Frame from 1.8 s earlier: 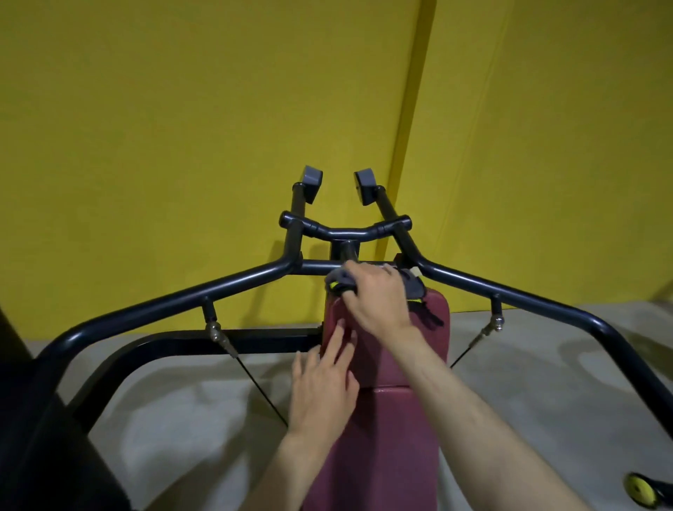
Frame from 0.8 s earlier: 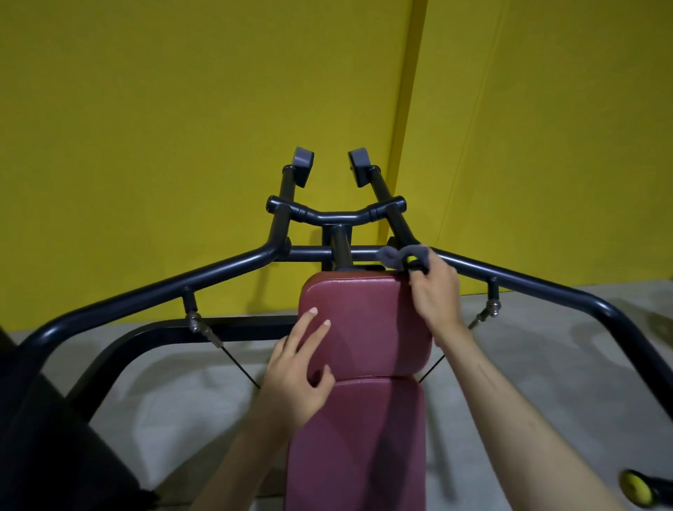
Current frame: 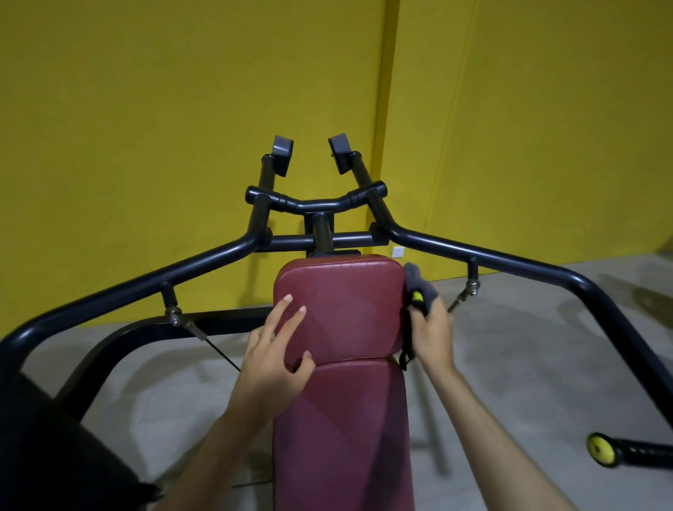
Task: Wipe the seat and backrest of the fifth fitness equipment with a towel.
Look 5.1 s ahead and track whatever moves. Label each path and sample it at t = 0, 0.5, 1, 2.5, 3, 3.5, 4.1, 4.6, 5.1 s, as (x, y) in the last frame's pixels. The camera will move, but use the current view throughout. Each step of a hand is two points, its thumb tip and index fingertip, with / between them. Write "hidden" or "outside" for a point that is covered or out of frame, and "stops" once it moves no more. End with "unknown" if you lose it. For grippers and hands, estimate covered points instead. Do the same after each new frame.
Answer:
grey and yellow towel: (417, 296) (405, 258) (301, 258) (328, 302) (352, 262) (368, 322) (385, 345) (397, 339) (396, 290)
left hand: (308, 353)/(304, 307) (313, 355)/(301, 303) (221, 371)/(224, 353) (263, 344)/(266, 323) (281, 346)/(289, 306) (284, 348)/(291, 306) (286, 345)/(291, 303) (289, 348)/(289, 301) (293, 353)/(291, 302)
right hand: (414, 312)/(408, 282) (406, 271)/(393, 252) (263, 297)/(265, 290) (319, 312)/(309, 296) (342, 277)/(332, 253) (357, 336)/(348, 317) (375, 366)/(367, 343) (390, 361)/(382, 338) (394, 304)/(385, 283)

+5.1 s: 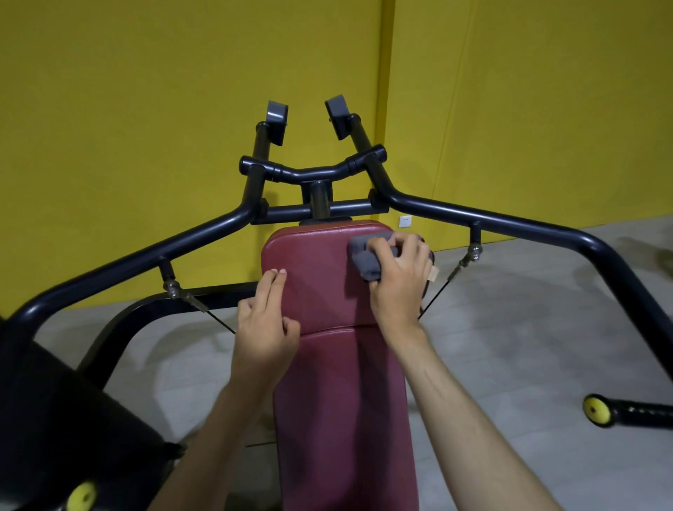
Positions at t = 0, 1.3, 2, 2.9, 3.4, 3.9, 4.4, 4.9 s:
grey and yellow towel: (387, 256) (411, 334) (419, 406) (425, 434) (427, 506) (428, 490) outside outside
left hand: (283, 321)/(279, 271) (378, 413)/(384, 375) (384, 463)/(387, 425) outside/(395, 488) outside/(397, 498) outside/(394, 502) outside outside
right hand: (385, 271)/(375, 249) (408, 345)/(400, 322) (412, 408)/(407, 402) (416, 439)/(414, 431) outside (420, 494)/(421, 499) outside outside

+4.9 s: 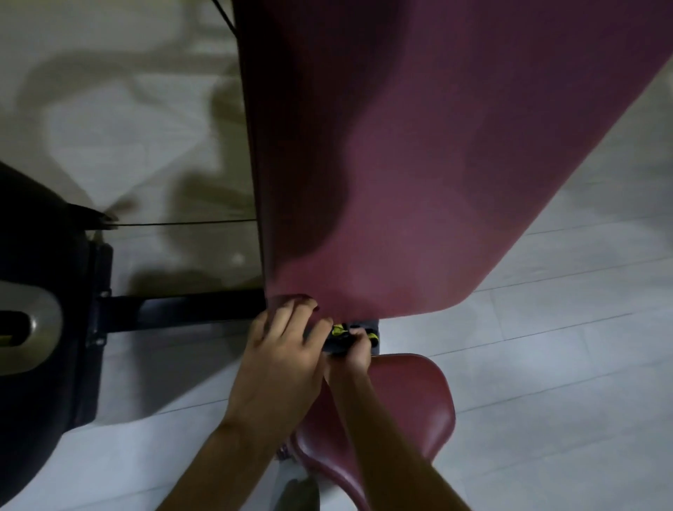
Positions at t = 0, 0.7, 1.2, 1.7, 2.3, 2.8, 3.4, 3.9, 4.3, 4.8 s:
grey and yellow towel: (347, 336) (277, 337) (277, 337) (237, 315) (242, 298) (235, 280) (245, 281) outside (210, 76) hidden
left hand: (315, 347)/(321, 325) (249, 392)/(257, 370) (239, 371)/(223, 364) (264, 332)/(251, 321) (255, 313)/(260, 327) (252, 290)/(264, 301) (252, 296)/(260, 287) (198, 3)/outside (219, 104)/(233, 124) unknown
right hand: (345, 329)/(344, 324) (293, 330)/(291, 321) (294, 341)/(286, 328) (271, 331)/(253, 333) (366, 342)/(369, 312) (392, 309)/(432, 237) (415, 285)/(458, 192) (497, 105)/outside (481, 130)/outside (484, 166)/outside

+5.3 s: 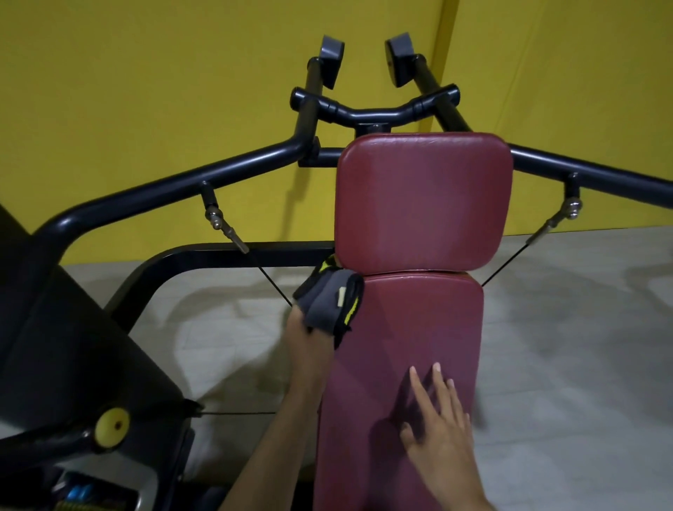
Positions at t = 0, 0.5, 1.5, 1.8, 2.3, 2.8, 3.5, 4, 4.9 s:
grey and yellow towel: (330, 299) (342, 308) (368, 448) (347, 450) (349, 398) (371, 304) (350, 313) (370, 424) (397, 413)
left hand: (317, 313)/(322, 295) (335, 316)/(327, 278) (352, 450)/(349, 413) (369, 446)/(351, 423) (347, 356)/(336, 353) (305, 288)/(321, 311) (299, 349)/(311, 324) (320, 377)/(332, 356) (347, 368)/(356, 341)
right hand: (401, 428)/(413, 366) (384, 346)/(381, 328) (395, 421)/(427, 388) (380, 442)/(410, 369) (358, 442)/(365, 386) (388, 318)/(369, 290) (356, 308)/(348, 295) (381, 445)/(364, 415) (404, 427)/(397, 402)

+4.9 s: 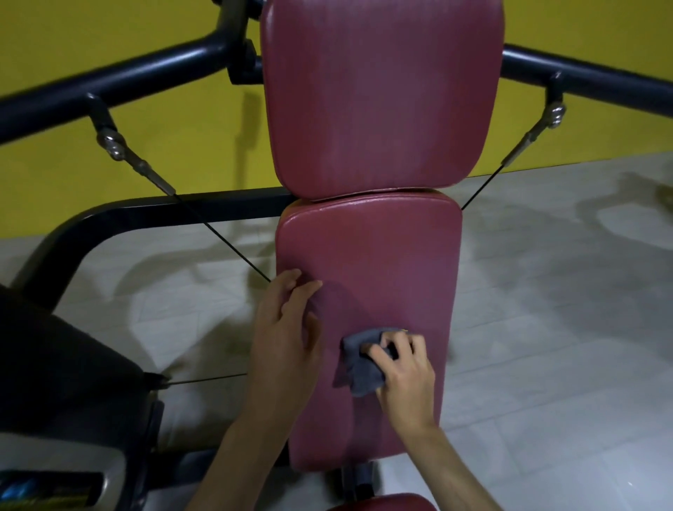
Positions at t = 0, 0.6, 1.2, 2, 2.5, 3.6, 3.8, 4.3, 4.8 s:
grey and yellow towel: (370, 360) (396, 313) (437, 194) (439, 263) (421, 414) (414, 329) (404, 318) (389, 434) (380, 471)
left hand: (307, 319)/(315, 285) (332, 319)/(343, 284) (356, 340)/(367, 294) (359, 339)/(366, 296) (326, 424)/(337, 394) (326, 413)/(336, 382) (319, 407)/(325, 374) (302, 424)/(312, 395) (300, 423)/(310, 397)
right hand: (378, 373)/(369, 349) (391, 318)/(390, 299) (447, 188)/(435, 171) (446, 258)/(435, 245) (425, 427)/(422, 408) (422, 309)/(438, 304) (404, 295)/(429, 282) (387, 422)/(407, 417) (390, 461)/(406, 457)

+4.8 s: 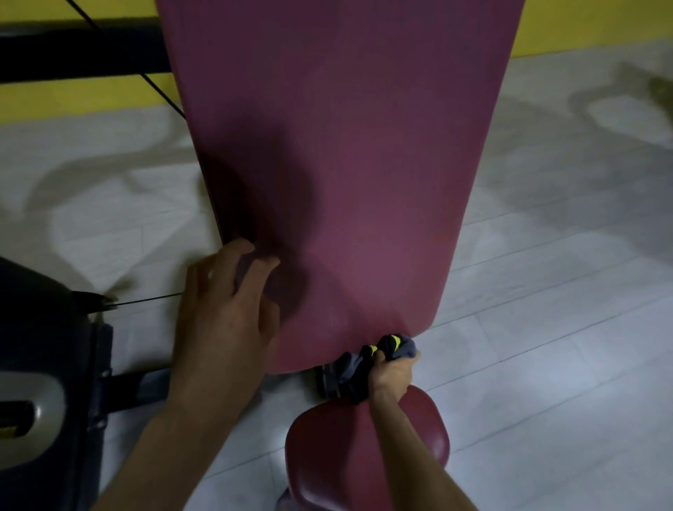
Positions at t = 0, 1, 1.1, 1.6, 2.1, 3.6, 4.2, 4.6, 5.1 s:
grey and yellow towel: (368, 365) (333, 271) (340, 312) (336, 372) (267, 62) (188, 10) (296, 389) (252, 380) (352, 373)
left hand: (256, 302)/(267, 265) (228, 299)/(253, 275) (231, 300)/(255, 279) (235, 298)/(252, 281) (181, 257)/(153, 163) (101, 307)/(110, 245) (174, 385)/(189, 347) (176, 380)/(192, 350) (225, 363)/(236, 333)
right hand: (380, 352)/(397, 347) (340, 243)/(368, 242) (340, 295)/(365, 291) (347, 358)/(363, 357) outside (170, 40)/outside (301, 410)/(288, 384) (260, 380)/(258, 374) (357, 365)/(356, 359)

